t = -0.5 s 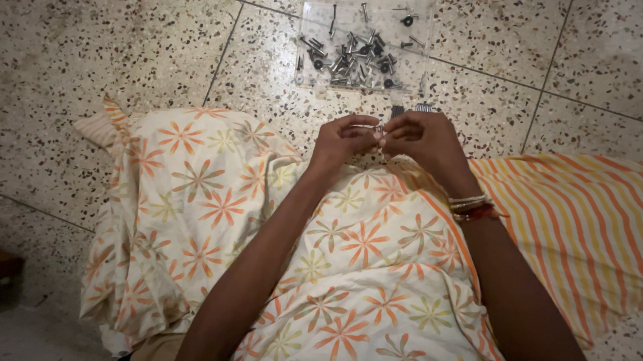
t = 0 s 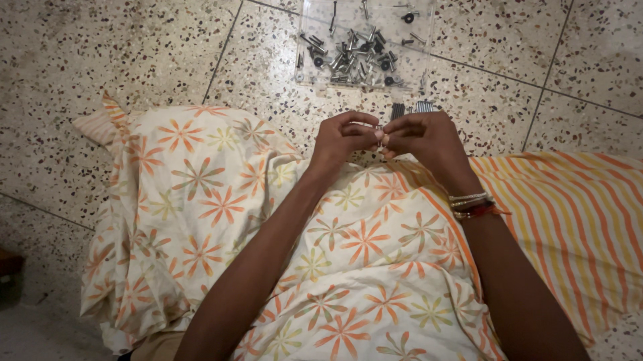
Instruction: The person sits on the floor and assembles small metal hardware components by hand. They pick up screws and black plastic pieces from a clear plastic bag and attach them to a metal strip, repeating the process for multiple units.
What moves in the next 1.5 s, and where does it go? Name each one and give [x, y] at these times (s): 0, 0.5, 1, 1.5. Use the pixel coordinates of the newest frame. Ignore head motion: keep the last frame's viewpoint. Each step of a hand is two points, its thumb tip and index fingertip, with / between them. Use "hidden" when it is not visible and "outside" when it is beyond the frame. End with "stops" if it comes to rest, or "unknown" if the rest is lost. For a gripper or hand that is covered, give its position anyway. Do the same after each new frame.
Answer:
small silver screw: [380, 139] [380, 142] [380, 143] [402, 133]
right hand: [388, 141]/[385, 134] [387, 141]/[382, 138] [388, 144]/[382, 136] [402, 148]/[398, 132]

